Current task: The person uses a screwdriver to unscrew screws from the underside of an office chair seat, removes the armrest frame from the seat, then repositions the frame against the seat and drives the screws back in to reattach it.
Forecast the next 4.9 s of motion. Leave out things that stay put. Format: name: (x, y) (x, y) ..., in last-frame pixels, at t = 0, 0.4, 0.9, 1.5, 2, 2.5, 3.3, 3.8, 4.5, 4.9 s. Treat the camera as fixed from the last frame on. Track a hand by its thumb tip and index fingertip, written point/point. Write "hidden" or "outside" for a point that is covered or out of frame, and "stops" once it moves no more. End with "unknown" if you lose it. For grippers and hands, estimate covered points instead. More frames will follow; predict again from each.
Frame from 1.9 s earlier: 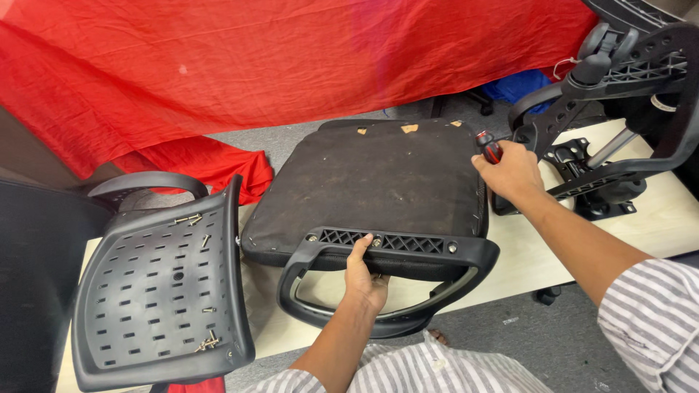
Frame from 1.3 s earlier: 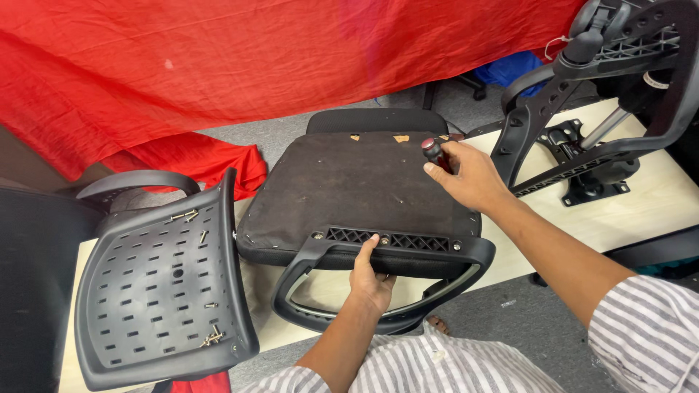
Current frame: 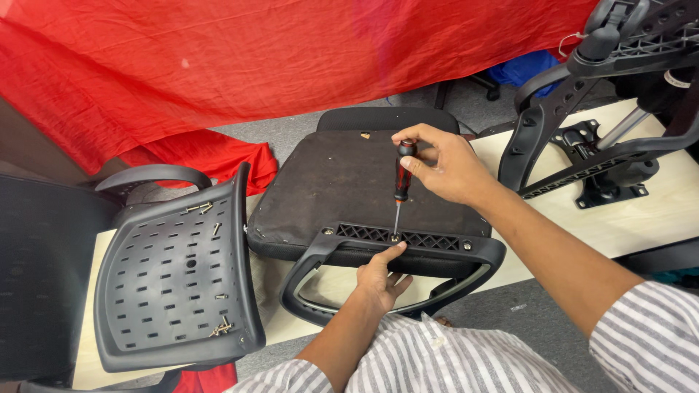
red and black screwdriver: (402, 183) (402, 181) (397, 178) (397, 183) (402, 178) (402, 182) (407, 177) (396, 170) (403, 177) (408, 178)
left hand: (405, 245)/(393, 254) (405, 245)/(394, 252) (403, 244)/(395, 252) (403, 244)/(392, 253) (392, 234)/(391, 251) (377, 247)/(368, 270) (406, 219)/(402, 210) (409, 227)/(399, 219) (410, 232)/(396, 222) (405, 240)/(396, 223)
right hand: (403, 164)/(396, 144) (402, 162)/(395, 139) (388, 163)/(394, 137) (396, 169)/(390, 149) (395, 158)/(410, 128) (407, 158)/(401, 140) (409, 157)/(419, 125) (383, 178)/(389, 131) (391, 148)/(402, 131) (407, 150)/(414, 132)

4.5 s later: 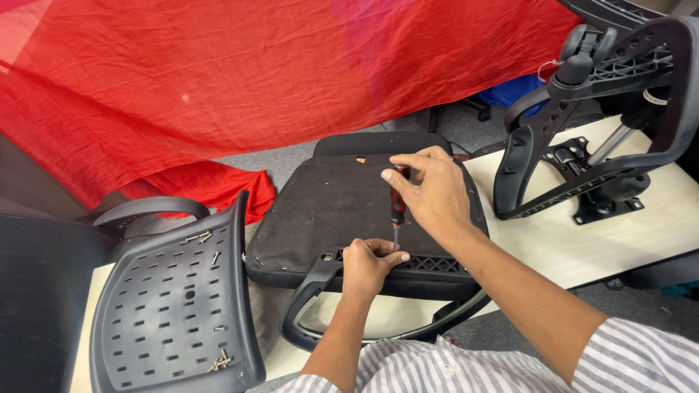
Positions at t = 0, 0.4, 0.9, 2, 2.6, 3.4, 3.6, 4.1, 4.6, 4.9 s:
left hand: (409, 257)/(395, 248) (403, 266)/(394, 248) (403, 270)/(396, 249) (402, 271)/(395, 250) (400, 259)/(396, 247) (404, 255)/(397, 246) (407, 257)/(397, 250) stops
right hand: (384, 177)/(394, 161) (400, 179)/(406, 162) (387, 181)/(396, 167) (387, 185)/(397, 158) (398, 182)/(390, 164) (397, 183)/(396, 156) (383, 200)/(391, 173) (387, 205)/(406, 181) (390, 209)/(399, 152) (375, 215)/(376, 164)

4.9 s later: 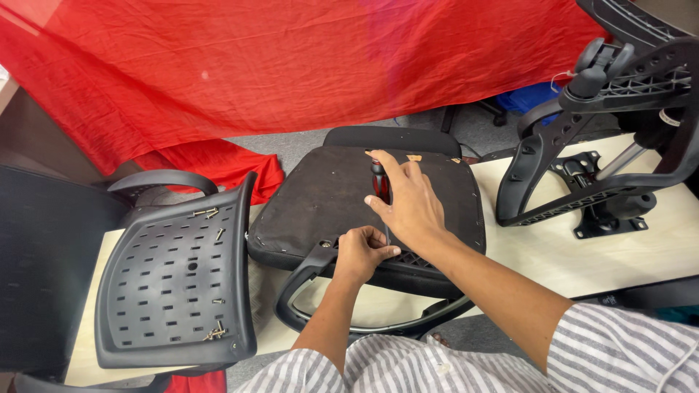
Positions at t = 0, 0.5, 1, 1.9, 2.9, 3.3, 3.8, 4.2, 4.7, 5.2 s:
red and black screwdriver: (382, 192) (390, 189) (394, 192) (402, 196) (399, 195) (403, 197) (399, 202) (404, 198) (406, 200) (400, 204)
left hand: (399, 251)/(383, 247) (396, 249)/(383, 245) (394, 248)/(390, 241) (402, 253)/(399, 246) (403, 255)/(400, 245) (406, 257)/(402, 248) (406, 258)/(401, 248) (406, 259)/(402, 247) (407, 259)/(401, 248) (405, 253)/(405, 244)
right hand: (369, 202)/(374, 152) (386, 201)/(392, 150) (389, 164)/(396, 155) (398, 183)/(411, 185) (387, 191)/(406, 187) (395, 196)/(404, 195) (408, 200)/(397, 197) (400, 195)/(414, 195) (405, 200)/(411, 195) (407, 201)/(397, 195)

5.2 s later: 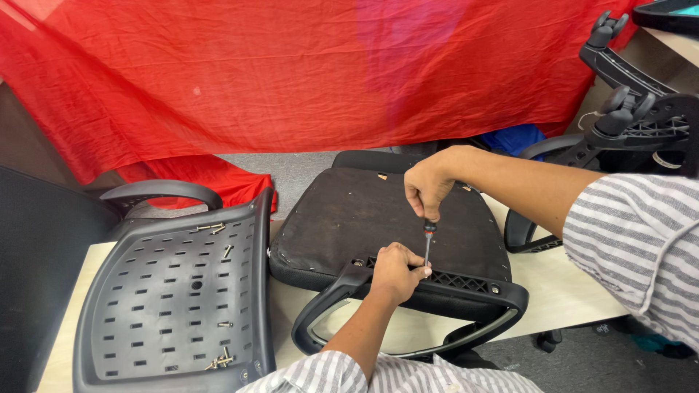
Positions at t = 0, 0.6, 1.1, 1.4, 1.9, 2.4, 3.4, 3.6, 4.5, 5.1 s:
right hand: (438, 221)/(425, 215) (432, 206)/(440, 204) (438, 213)/(433, 205) (413, 210)/(432, 205) (428, 206)/(439, 206) (438, 215)/(427, 211) (437, 215)/(424, 218) (423, 219)/(427, 213) (439, 222)/(430, 218) (446, 220)/(449, 218)

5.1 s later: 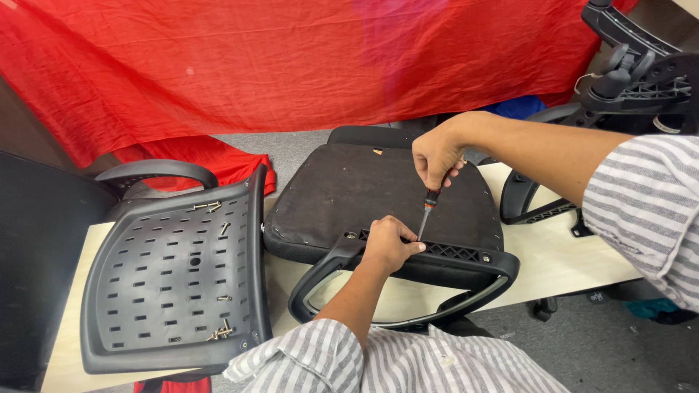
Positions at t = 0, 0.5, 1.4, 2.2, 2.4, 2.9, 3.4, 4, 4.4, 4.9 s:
red and black screwdriver: (433, 195) (432, 195) (427, 188) (433, 183) (431, 181) (432, 182) (430, 183) (430, 185) (439, 181) (435, 182)
right hand: (438, 191)/(442, 189) (421, 190)/(428, 187) (420, 176)/(431, 145) (414, 200)/(427, 187) (419, 199)/(431, 186) (413, 197)/(425, 191) (417, 203)/(430, 184) (410, 202)/(420, 191) (424, 201)/(438, 181) (414, 200)/(428, 188)

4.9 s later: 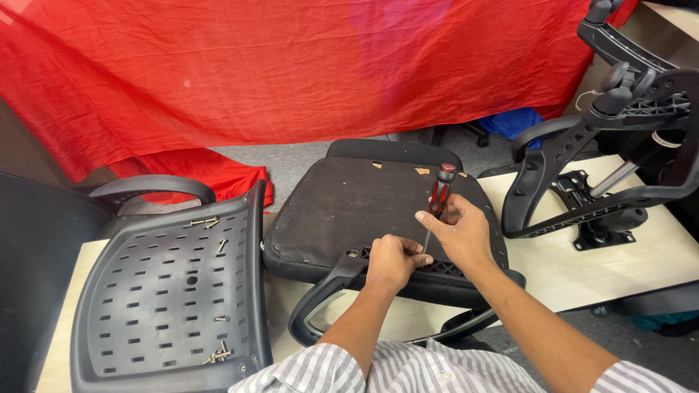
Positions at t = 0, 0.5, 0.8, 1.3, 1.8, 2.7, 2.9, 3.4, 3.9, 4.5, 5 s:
red and black screwdriver: (439, 198) (435, 197) (439, 197) (438, 194) (440, 196) (442, 198) (435, 195) (437, 194) (442, 200) (423, 198) (436, 197)
right hand: (418, 217)/(431, 203) (424, 221)/(423, 200) (418, 215)/(431, 202) (426, 220)/(430, 203) (421, 217)/(431, 200) (420, 213)/(427, 199) (418, 216)/(426, 200) (427, 220)/(435, 191) (425, 217)/(431, 206) (415, 223)/(425, 205) (428, 225)/(457, 155)

